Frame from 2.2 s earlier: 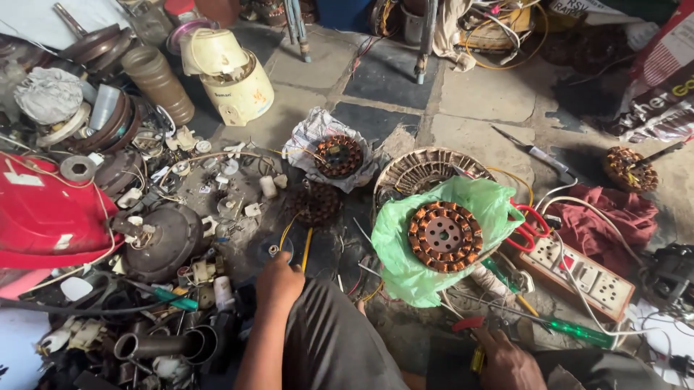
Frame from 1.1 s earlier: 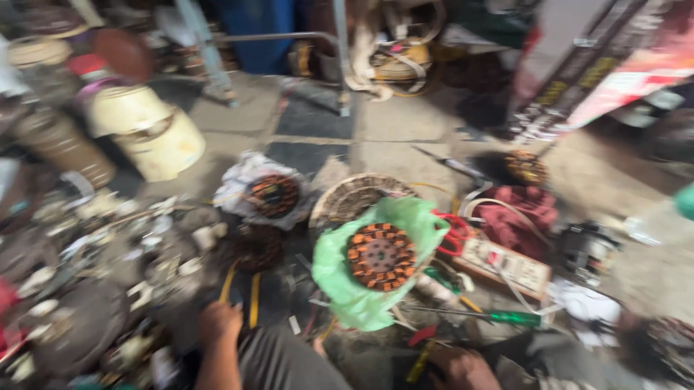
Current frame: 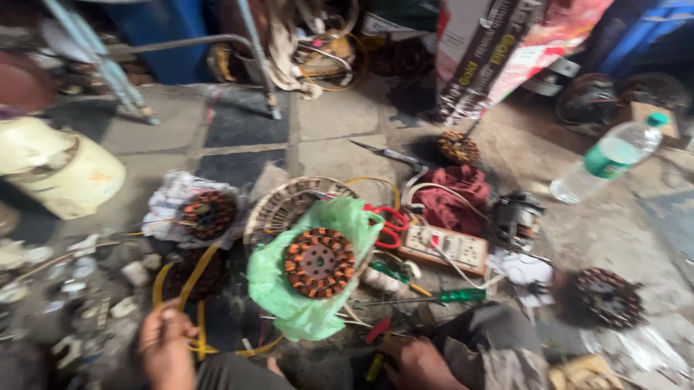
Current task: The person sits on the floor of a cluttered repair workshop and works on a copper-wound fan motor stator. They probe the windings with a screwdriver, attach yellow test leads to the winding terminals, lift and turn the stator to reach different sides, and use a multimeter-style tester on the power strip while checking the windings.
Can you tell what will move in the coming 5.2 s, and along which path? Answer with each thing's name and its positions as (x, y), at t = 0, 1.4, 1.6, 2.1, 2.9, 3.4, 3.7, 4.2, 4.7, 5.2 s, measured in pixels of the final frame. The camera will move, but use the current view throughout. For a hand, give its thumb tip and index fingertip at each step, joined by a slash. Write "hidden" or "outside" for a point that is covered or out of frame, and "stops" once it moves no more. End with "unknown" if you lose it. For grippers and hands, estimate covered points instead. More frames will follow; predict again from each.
yellow test lead wires: (179, 303) (369, 364) (303, 353) (192, 359) (217, 376) (236, 381) (333, 335) (324, 367) (328, 368) (329, 372)
left hand: (172, 299)/(179, 291) (357, 379)/(357, 369) (306, 351)/(304, 343) (238, 355)/(232, 349) (220, 389)/(225, 363) outside/(247, 374) (341, 362)/(342, 351) (300, 321)/(304, 313) (293, 282)/(290, 277) (292, 286)/(289, 280)
right hand: (383, 361)/(378, 344) (387, 320)/(393, 329) (424, 284)/(418, 296) (432, 230)/(410, 215) (425, 246)/(431, 241) (421, 260)/(429, 243) outside/(350, 381) (452, 306)/(448, 287) (413, 270)/(415, 260) (395, 273)/(400, 266)

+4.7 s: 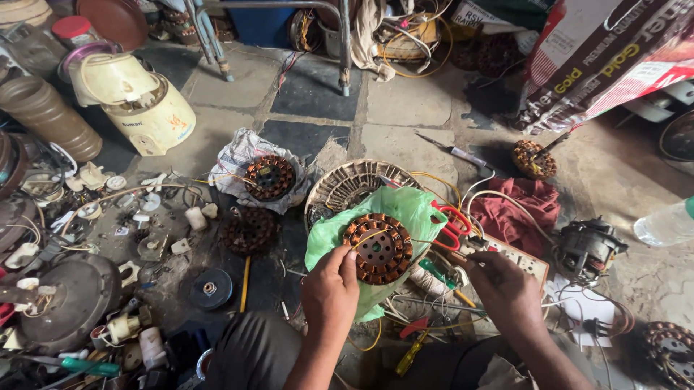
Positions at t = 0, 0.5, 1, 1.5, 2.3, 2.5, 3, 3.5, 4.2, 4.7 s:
yellow test lead wires: (369, 342) (369, 346) (370, 343) (372, 341) (370, 342) (370, 342) (362, 341) (385, 342) (379, 340) (378, 340)
right hand: (470, 269)/(473, 260) (452, 267)/(458, 262) (444, 270)/(449, 260) (444, 273)/(448, 262) (443, 273)/(446, 262) (442, 274)/(446, 262) (468, 278)/(473, 273) (470, 305)/(469, 298) (442, 280)/(441, 277) (444, 277)/(443, 274)

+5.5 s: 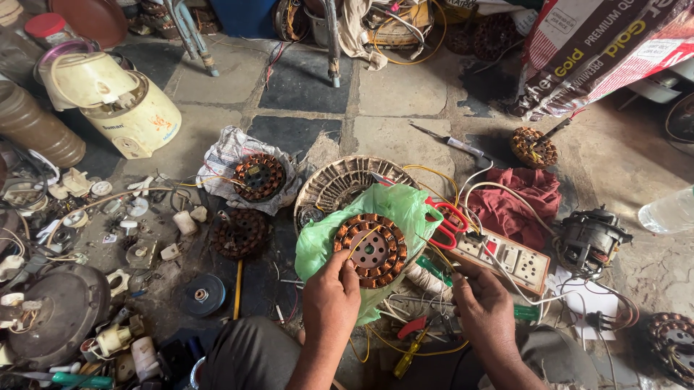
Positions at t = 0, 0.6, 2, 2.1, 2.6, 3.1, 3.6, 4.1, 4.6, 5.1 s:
left hand: (351, 263)/(350, 252) (348, 263)/(346, 252) (358, 266)/(357, 256) (359, 267)/(357, 255) (357, 267)/(356, 257) (354, 267)/(353, 257) (348, 265)/(346, 255) (346, 267)/(344, 256) (347, 266)/(346, 257) (336, 274)/(335, 263)
right hand: (456, 277)/(454, 272) (455, 276)/(454, 273) (460, 275)/(458, 273) (459, 275)/(458, 273) (457, 277)/(455, 274) (451, 275)/(448, 272) (450, 274)/(448, 270) (449, 274)/(447, 270) (448, 275)/(446, 270) (482, 279)/(478, 275)

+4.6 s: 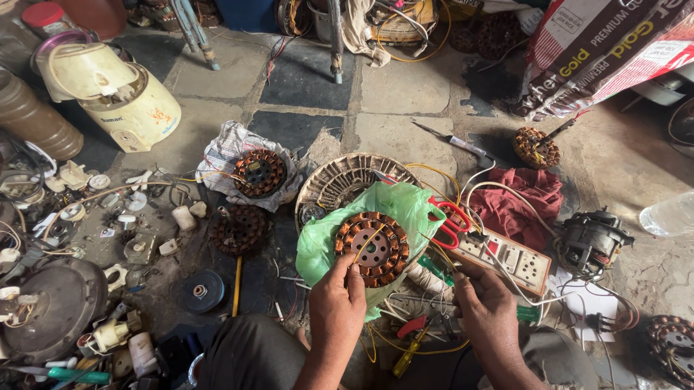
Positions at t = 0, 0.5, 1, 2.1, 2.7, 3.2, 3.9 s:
yellow test lead wires: (386, 342) (381, 338) (341, 340) (404, 321) (393, 331) (353, 339) (355, 340)
left hand: (357, 266)/(354, 256) (344, 273)/(344, 262) (299, 309)/(302, 299) (410, 338)/(407, 334) (386, 323)/(389, 319) (333, 305)/(338, 301) (340, 310)/(344, 306)
right hand: (458, 277)/(456, 273) (493, 282)/(488, 278) (538, 304)/(534, 301) (417, 355)/(420, 347) (433, 349)/(433, 338) (490, 325)/(495, 314) (495, 332)/(498, 319)

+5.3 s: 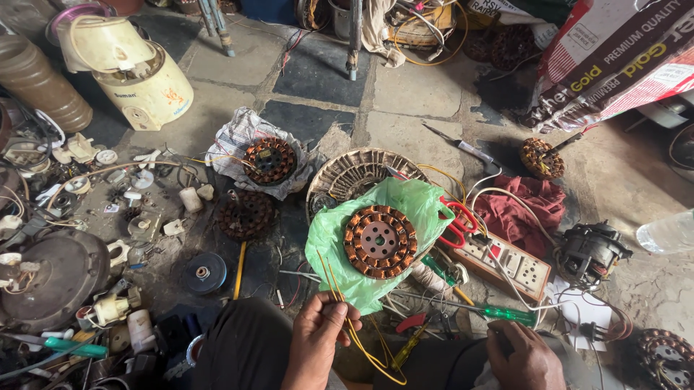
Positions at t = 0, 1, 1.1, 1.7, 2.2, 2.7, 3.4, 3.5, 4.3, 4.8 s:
yellow test lead wires: (356, 338) (355, 345) (356, 347) (280, 343) (285, 344) (316, 352) (259, 313) stops
copper-wound fan stator: (380, 242) (380, 242) (380, 242) (380, 242) (380, 242) (380, 242) (374, 217) (353, 208) (374, 231) (376, 230)
left hand: (343, 304)/(346, 303) (336, 312)/(340, 312) (336, 314)/(339, 313) (227, 288)/(229, 281) (242, 278)/(244, 273) (287, 280)/(250, 257) (396, 242)/(337, 190) (361, 223)/(326, 185) (392, 265)/(361, 201) (417, 333)/(422, 330)
right hand: (491, 336)/(496, 324) (471, 247)/(483, 231) (475, 245)/(483, 229) (516, 290)/(533, 273) outside (403, 386)/(399, 374) (390, 370)/(385, 362) (384, 371)/(381, 359) (478, 328)/(482, 318) (476, 327)/(484, 317)

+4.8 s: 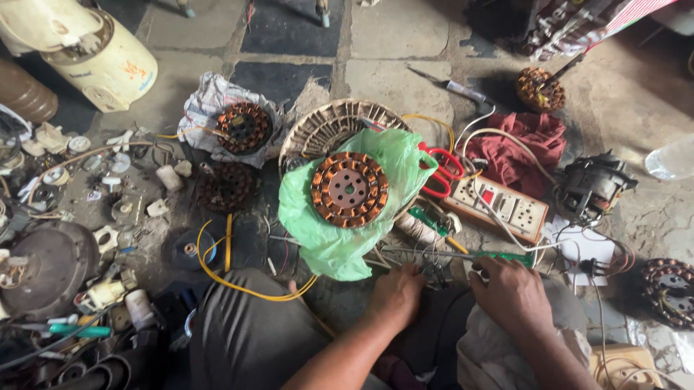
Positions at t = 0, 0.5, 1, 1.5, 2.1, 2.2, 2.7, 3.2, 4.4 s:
copper-wound fan stator: (349, 190) (349, 190) (349, 190) (349, 190) (357, 182) (355, 186) (373, 201) (393, 217) hidden
left hand: (414, 285)/(419, 282) (407, 288)/(406, 290) (420, 279)/(414, 275) (451, 257)/(442, 249) (397, 207)/(335, 150) (392, 216)/(339, 148) (371, 216)/(388, 155) (373, 238)/(405, 157) (386, 180)/(398, 147)
right hand: (471, 274)/(479, 263) (470, 274)/(477, 261) (475, 267)/(482, 259) (466, 253)/(461, 251) (422, 160)/(416, 150) (422, 177)/(418, 166) (409, 208)/(407, 202) (397, 208)/(391, 209) (401, 222)/(403, 212)

